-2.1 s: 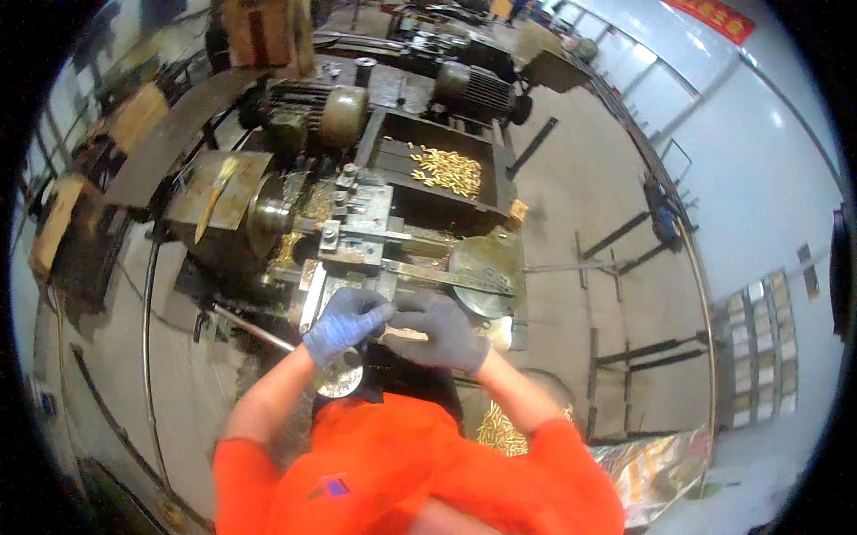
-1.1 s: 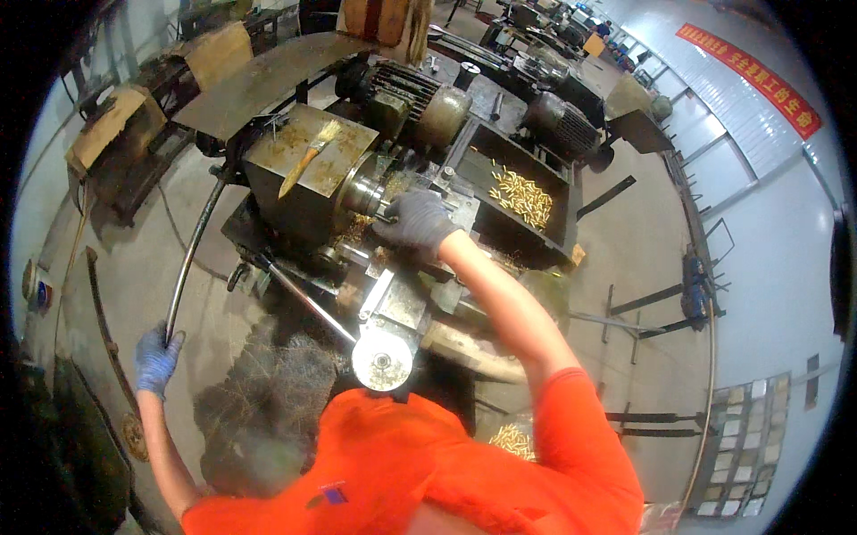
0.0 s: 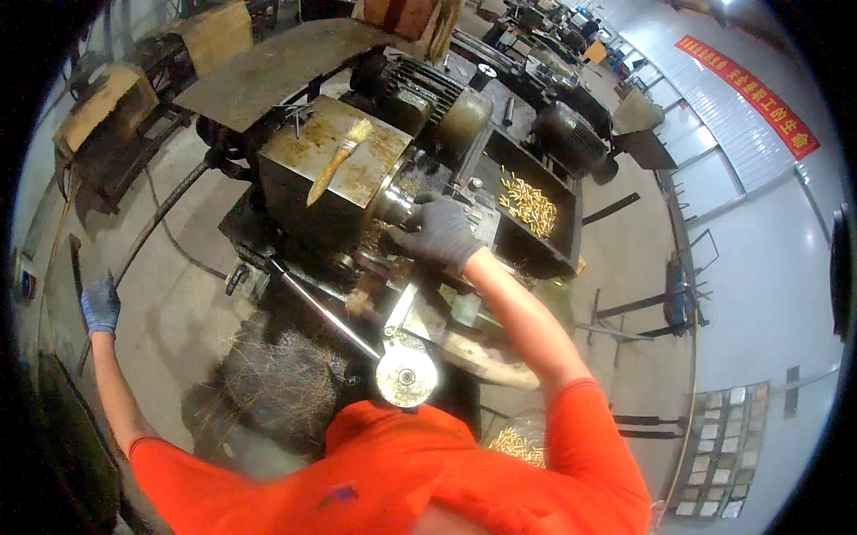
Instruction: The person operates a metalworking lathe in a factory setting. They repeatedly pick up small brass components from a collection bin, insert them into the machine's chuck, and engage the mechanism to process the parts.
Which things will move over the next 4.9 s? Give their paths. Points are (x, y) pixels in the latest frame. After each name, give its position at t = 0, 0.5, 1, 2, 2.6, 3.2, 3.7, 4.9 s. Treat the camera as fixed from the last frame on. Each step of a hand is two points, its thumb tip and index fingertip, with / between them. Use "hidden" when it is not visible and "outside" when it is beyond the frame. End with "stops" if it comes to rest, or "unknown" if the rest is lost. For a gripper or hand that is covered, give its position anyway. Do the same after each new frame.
long steel clamping lever: (137, 249) (144, 270) stops
chrome lever with black knob: (324, 310) (324, 310) (324, 310) (322, 314) (316, 313) (315, 311) (313, 325) (288, 377)
steel feed lever on round disc: (608, 334) (608, 334) (608, 334) (572, 398) (561, 421) (560, 421) (602, 361) (574, 410)
metal lathe tool slide: (474, 221) (474, 221) (474, 221) (485, 241) (476, 244) (484, 245) (493, 255) (470, 260)
left hand: (108, 290)/(108, 275) (231, 281)/(222, 276) (225, 256)/(220, 248) (258, 228)/(254, 228) (260, 222)/(257, 223) (261, 223)/(258, 224) (248, 255)/(244, 260) (213, 341)/(212, 344)
right hand: (392, 234)/(419, 224) (506, 285)/(517, 279) (579, 341)/(586, 337) (573, 415)/(578, 413) (563, 463)/(571, 469) (553, 452)/(563, 454) (596, 361)/(606, 360) (589, 437)/(593, 443)

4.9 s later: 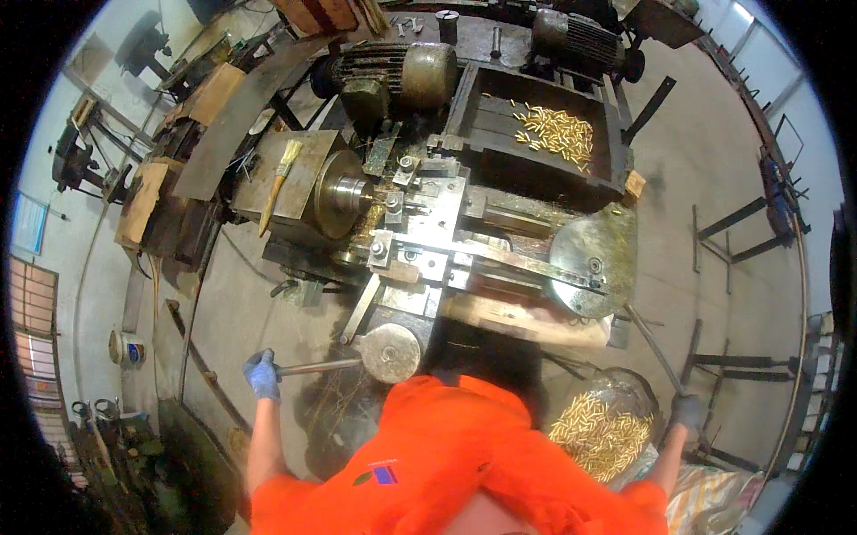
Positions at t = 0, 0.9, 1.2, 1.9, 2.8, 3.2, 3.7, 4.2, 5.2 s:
chrome lever with black knob: (315, 368) (329, 355) (339, 354) (339, 355) (339, 357) (339, 357) (338, 357) (338, 359) (323, 360)
steel feed lever on round disc: (663, 364) (665, 365) (667, 360) (661, 365) (656, 369) (654, 372) (653, 374) (647, 376) (678, 314)
metal lathe tool slide: (420, 225) (433, 216) (443, 216) (441, 216) (441, 216) (441, 218) (443, 217) (438, 219) (434, 219)
left hand: (269, 349)/(270, 352) (307, 325)/(304, 321) (311, 325)/(308, 323) (311, 325)/(308, 322) (308, 326)/(306, 322) (307, 326)/(304, 322) (306, 326)/(304, 323) (306, 324)/(303, 319) (280, 341)/(279, 343)
right hand: (681, 396)/(686, 403) (675, 398)/(683, 405) (679, 401)/(685, 408) (671, 410)/(678, 417) (662, 418)/(670, 427) (657, 423)/(667, 431) (652, 428)/(662, 437) (643, 434)/(653, 444) (672, 304)/(681, 300)

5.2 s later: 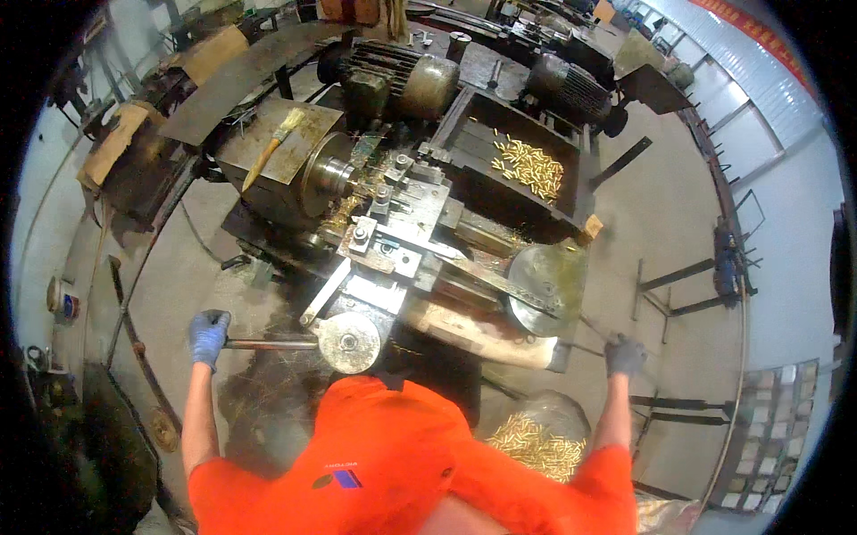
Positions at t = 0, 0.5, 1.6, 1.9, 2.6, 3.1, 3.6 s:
chrome lever with black knob: (264, 345) (279, 392) (296, 379) stops
steel feed lever on round disc: (619, 348) (629, 306) (611, 366) (597, 388) (597, 391) (592, 395) (588, 400)
metal lathe tool slide: (404, 222) (399, 239) (389, 237) (386, 235) (396, 240) stops
left hand: (225, 315)/(224, 318) (244, 394)/(243, 402) (301, 380)/(294, 374) (314, 379)/(308, 368) (323, 380)/(319, 368) stops
right hand: (613, 339)/(621, 336) (620, 296)/(628, 299) (602, 363)/(609, 369) (603, 405)/(610, 411) (606, 437)/(612, 443) (598, 443)/(606, 450) (592, 448)/(600, 455)

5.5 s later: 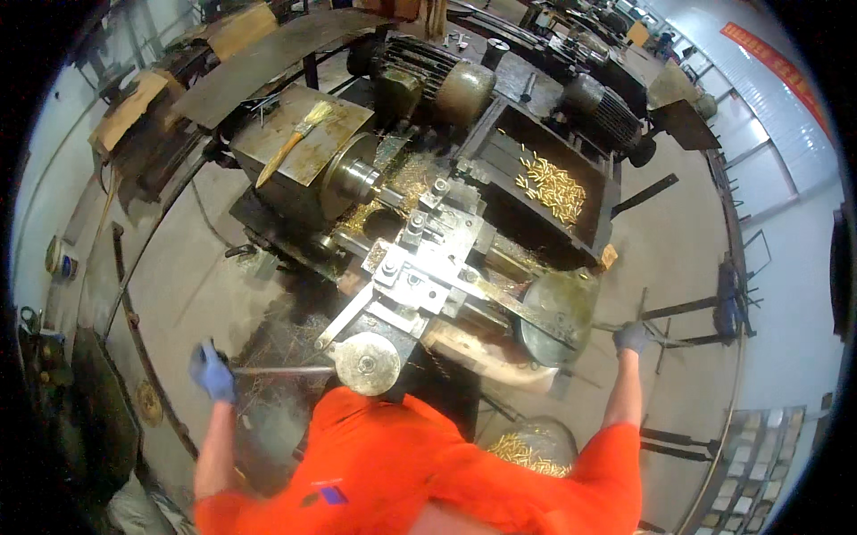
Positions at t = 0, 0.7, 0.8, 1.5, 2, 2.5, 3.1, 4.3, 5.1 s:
chrome lever with black knob: (274, 370) (285, 290) (283, 289) (306, 308) (308, 305) stops
steel feed lever on round disc: (640, 337) (571, 413) (571, 414) (662, 334) stops
metal lathe tool slide: (434, 254) (432, 208) (434, 211) (461, 223) stops
left hand: (206, 349)/(217, 352) (255, 208)/(254, 212) (255, 208)/(254, 214) (270, 223)/(270, 222) (269, 223)/(273, 220) (273, 222)/(278, 221) (255, 230)/(266, 234) (269, 229)/(270, 225) (293, 232)/(290, 230)
right hand: (620, 328)/(624, 330) (560, 413)/(569, 420) (561, 409)/(571, 416) (535, 378)/(534, 373) (497, 408)/(506, 402) (554, 393)/(562, 389) (483, 335)/(498, 306) (504, 169)/(507, 181) (430, 171)/(461, 164)

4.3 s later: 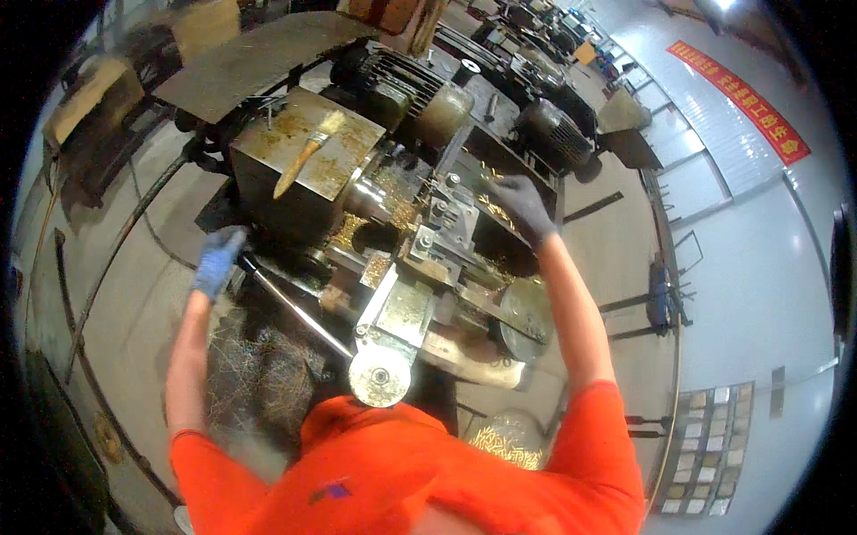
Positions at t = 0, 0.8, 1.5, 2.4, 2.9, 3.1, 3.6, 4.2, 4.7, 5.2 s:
long steel clamping lever: (107, 261) (107, 261) (107, 261) (107, 261) (118, 265) (154, 294) (155, 323) stops
wooden-handled paintbrush: (308, 152) (308, 152) (308, 152) (308, 152) (308, 152) (308, 152) (308, 152) (366, 188) (402, 195) (411, 174)
left hand: (245, 237)/(245, 232) (272, 240)/(268, 238) (270, 237)/(263, 235) (225, 232)/(223, 227) (97, 298)/(100, 312) (138, 326)/(141, 344) (245, 208)/(228, 177) (345, 199)/(348, 183) (399, 207)/(396, 201) (401, 184)/(401, 180)
right hand: (487, 190)/(487, 200) (414, 186)/(439, 180) (411, 189)/(427, 187) (424, 211)/(435, 199) (360, 232)/(382, 214) (366, 228)/(393, 218) (503, 250)/(513, 236) (471, 383)/(475, 379) (470, 392)/(474, 387) (474, 398)/(477, 392)

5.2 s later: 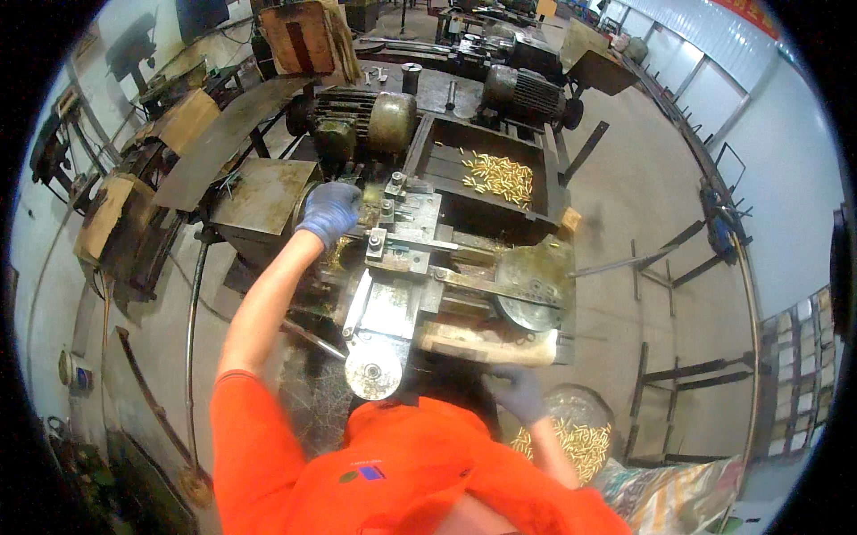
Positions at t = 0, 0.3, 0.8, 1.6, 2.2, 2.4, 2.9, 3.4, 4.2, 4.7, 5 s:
wooden-handled paintbrush: (359, 187) (358, 173) (252, 199) hidden hidden hidden (265, 199) stops
small brass pin: hidden hidden hidden hidden hidden (578, 396) (489, 336) (464, 320) (411, 295) (351, 240) (352, 238)
left hand: (357, 199)/(357, 195) (356, 176)/(351, 175) (251, 217)/(246, 204) (198, 227)/(194, 211) (202, 239)/(205, 227) (278, 262)/(277, 244) (488, 328)/(484, 335) (467, 311)/(462, 321) (409, 295)/(413, 294) (180, 343)/(176, 339) (202, 369)/(201, 376)
right hand: (487, 379)/(494, 373) (491, 378)/(498, 372) (573, 387)/(577, 387) (560, 435)/(569, 433) (572, 425)/(577, 430) (571, 401)/(578, 394) (478, 365)/(486, 345) (462, 346)/(467, 334) (408, 326)/(412, 311) (353, 250)/(365, 237) (353, 249)/(363, 234)

